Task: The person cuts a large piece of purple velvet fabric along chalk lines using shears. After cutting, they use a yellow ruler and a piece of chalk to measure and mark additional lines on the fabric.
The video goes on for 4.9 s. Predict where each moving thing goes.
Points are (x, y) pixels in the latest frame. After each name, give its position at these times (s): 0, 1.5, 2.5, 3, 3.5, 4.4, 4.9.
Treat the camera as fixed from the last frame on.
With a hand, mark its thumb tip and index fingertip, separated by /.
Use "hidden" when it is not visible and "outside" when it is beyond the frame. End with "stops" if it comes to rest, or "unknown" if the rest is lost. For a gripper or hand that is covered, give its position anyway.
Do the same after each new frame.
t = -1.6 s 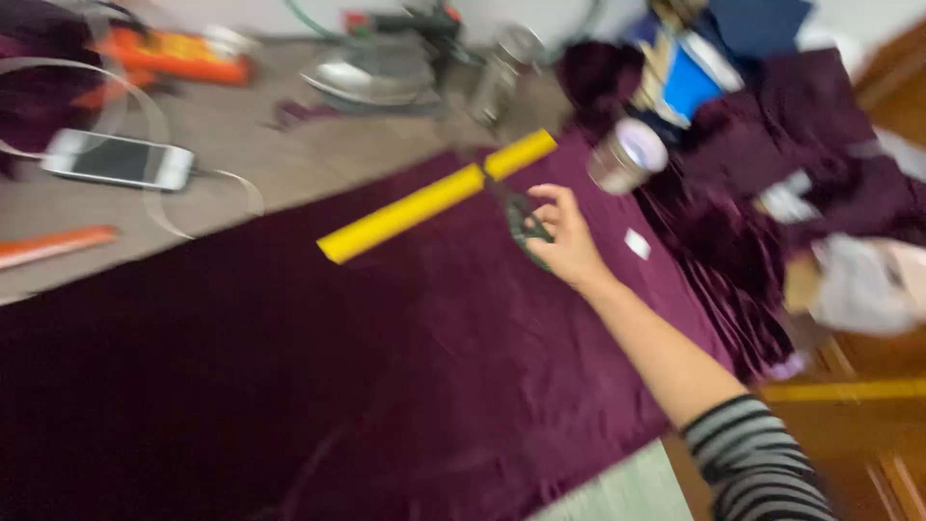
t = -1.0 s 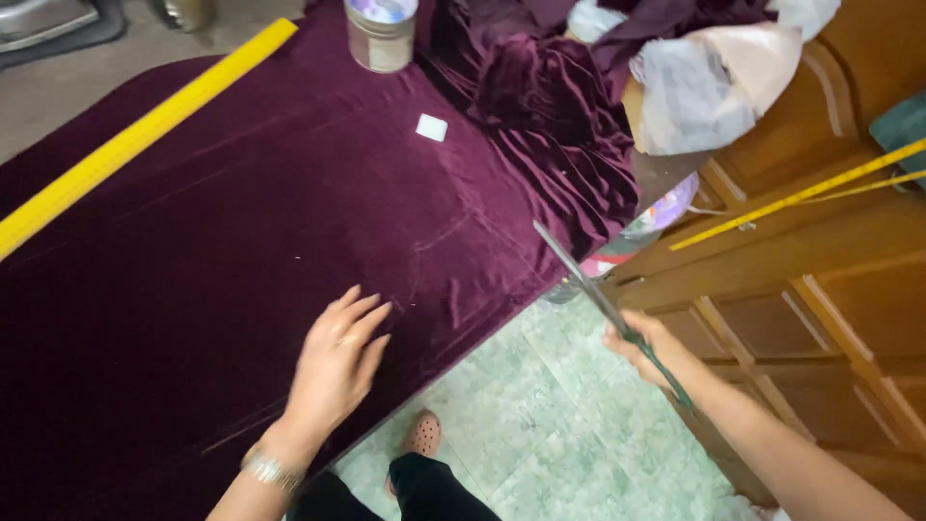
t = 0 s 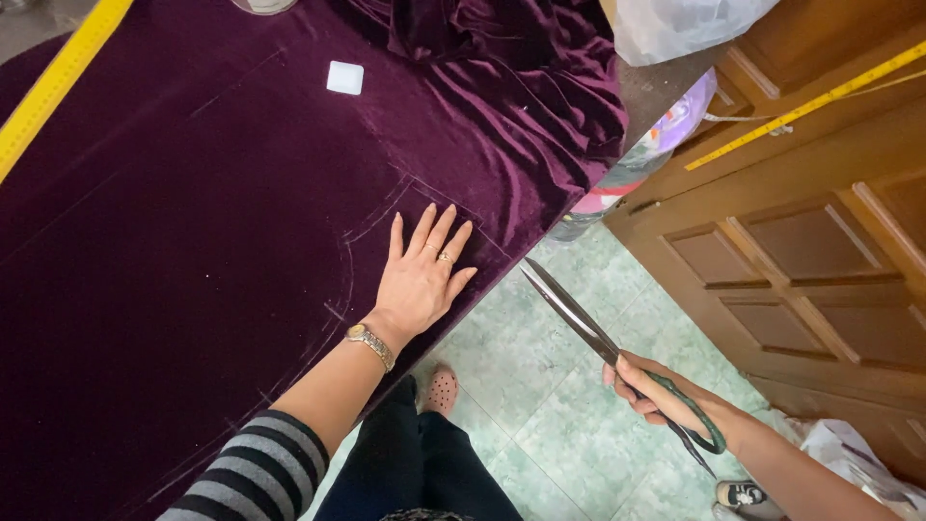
large green-handled shears: (615, 359) (585, 322) (577, 318) (569, 315) (567, 324) (514, 342) (530, 330)
right hand: (619, 359)/(607, 392) (573, 332)/(584, 320) (566, 328)/(591, 350) (555, 321)/(583, 345) (556, 324)/(584, 360) (496, 323)/(509, 366) (524, 319)/(525, 368)

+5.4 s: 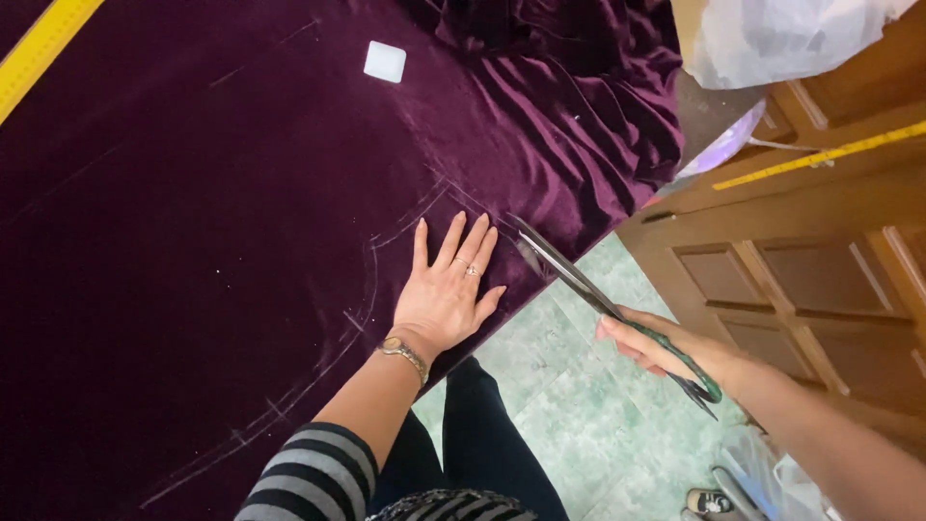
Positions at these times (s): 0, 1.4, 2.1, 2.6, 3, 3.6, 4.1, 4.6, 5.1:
large green-handled shears: (608, 310) (599, 290) (580, 274) (576, 270) (579, 265) (552, 251) (577, 257) (567, 163) (540, 71)
left hand: (501, 289)/(494, 230) (501, 287)/(493, 228) (476, 251)/(438, 185) (475, 252)/(438, 187) (475, 251)/(431, 186) (474, 253)/(427, 186) (474, 249)/(424, 183) (471, 251)/(419, 185) (469, 247)/(415, 185)
right hand: (603, 322)/(613, 351) (591, 302)/(613, 327) (577, 289)/(590, 306) (568, 281)/(581, 307) (577, 273)/(576, 306) (531, 255)/(527, 265) (575, 285)/(594, 280) (569, 202)/(577, 194) (556, 102)/(570, 87)

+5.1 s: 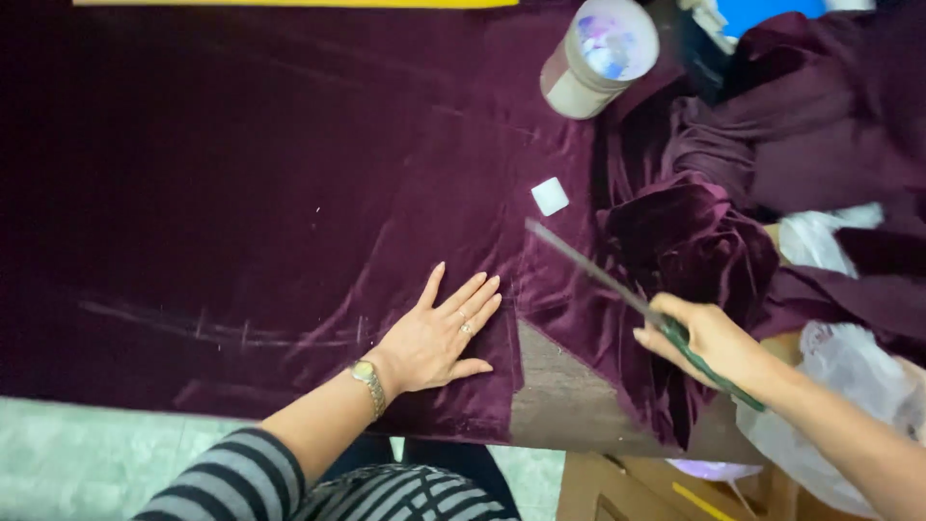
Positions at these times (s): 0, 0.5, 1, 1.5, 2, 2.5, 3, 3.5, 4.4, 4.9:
large green-handled shears: (648, 313) (674, 369) (645, 336) (629, 303) (632, 294) (629, 298) (627, 300) (602, 308) (604, 308) (574, 313)
left hand: (494, 372)/(502, 299) (522, 404)/(524, 365) (521, 394)/(520, 362) stops
right hand: (640, 342)/(658, 343) (678, 390)/(668, 361) (643, 340)/(663, 369) (631, 321)/(641, 329) (632, 313)/(655, 313) (628, 315)/(655, 315) (628, 318)/(657, 319) (602, 325)/(626, 329) (605, 325)/(631, 327) (571, 330)/(593, 338)

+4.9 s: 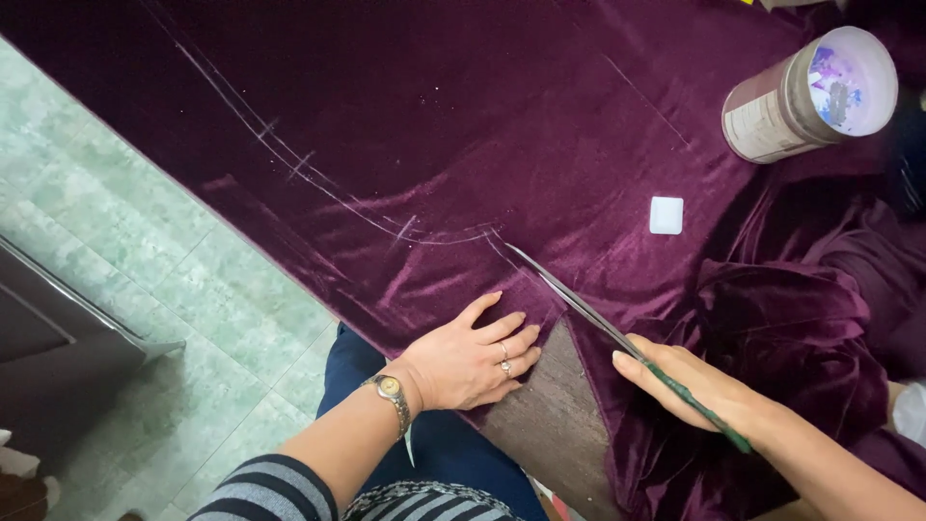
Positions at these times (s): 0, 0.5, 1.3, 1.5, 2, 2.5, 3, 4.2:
large green-handled shears: (627, 344) (623, 354) (581, 345) (589, 345) (629, 293) (638, 213) (638, 194) (631, 182)
left hand: (519, 388)/(538, 355) (517, 389)/(536, 357) (513, 390)/(531, 359) (512, 391)/(532, 358) (517, 352)/(519, 291) (516, 343)/(522, 285) stops
right hand: (613, 358)/(630, 381) (610, 368)/(597, 385) (566, 353)/(576, 378) (571, 355)/(587, 383) (625, 303)/(643, 340) (656, 207)/(650, 234) (655, 198)/(657, 224) (636, 204)/(670, 192)

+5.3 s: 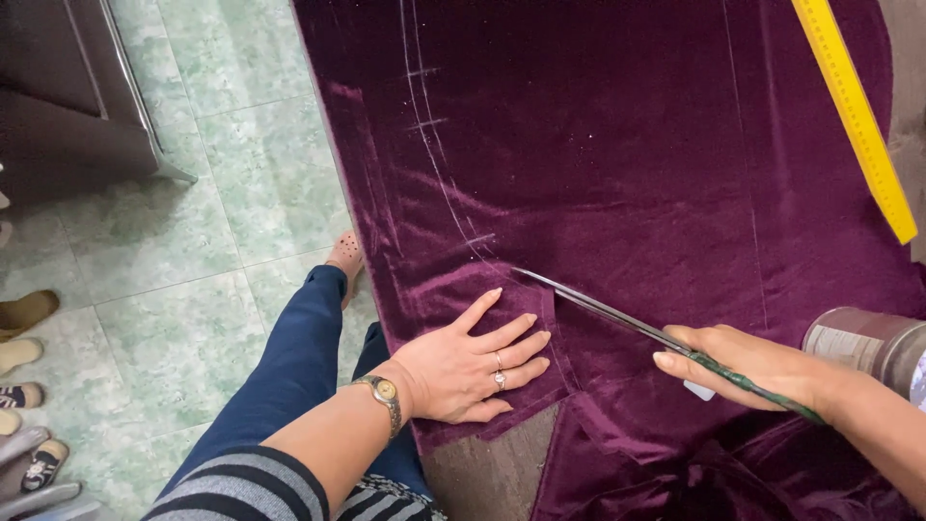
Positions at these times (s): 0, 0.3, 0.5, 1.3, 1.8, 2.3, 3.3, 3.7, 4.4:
large green-handled shears: (668, 342) (662, 346) (666, 358) (630, 345) (621, 360) (602, 361) (574, 365) (557, 361) (545, 360)
left hand: (509, 412)/(546, 363) (508, 412)/(547, 363) (509, 413)/(546, 364) (481, 330)/(459, 238) (476, 338)/(453, 244) (444, 287)/(419, 186) (438, 271)/(419, 168) (438, 271)/(418, 166) (405, 209)/(410, 94)
right hand: (657, 362)/(689, 381) (652, 367)/(685, 382) (652, 378)/(678, 398) (618, 368)/(648, 383) (607, 377)/(645, 399) (587, 375)/(615, 400) (558, 377)/(575, 406) (538, 371)/(561, 404) (526, 370)/(546, 402)

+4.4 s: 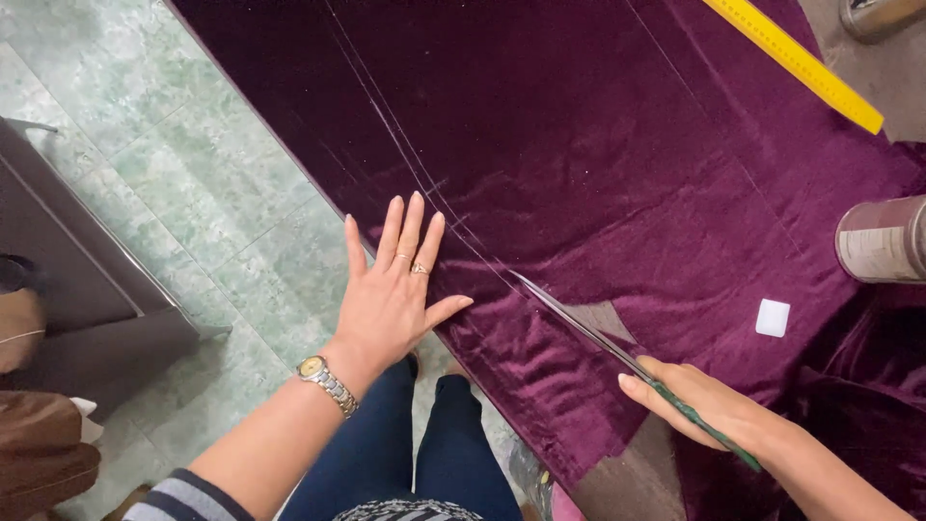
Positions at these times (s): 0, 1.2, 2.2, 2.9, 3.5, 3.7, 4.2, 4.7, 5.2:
large green-handled shears: (635, 366) (592, 345) (570, 337) (561, 329) (529, 304) (526, 308) (529, 314) (516, 305) (505, 292)
left hand: (473, 301)/(442, 215) (464, 300)/(436, 215) (409, 240)/(384, 146) (403, 240)/(382, 147) (402, 236)/(380, 142) (403, 236)/(381, 141) (380, 214)/(357, 111) (336, 153)/(322, 47) (334, 155)/(323, 46)
right hand: (624, 383)/(654, 402) (576, 359)/(610, 380) (554, 352)/(582, 375) (544, 342)/(578, 365) (511, 317)/(541, 341) (507, 316)/(537, 342) (510, 322)/(523, 349) (495, 316)/(513, 343) (486, 301)/(503, 328)

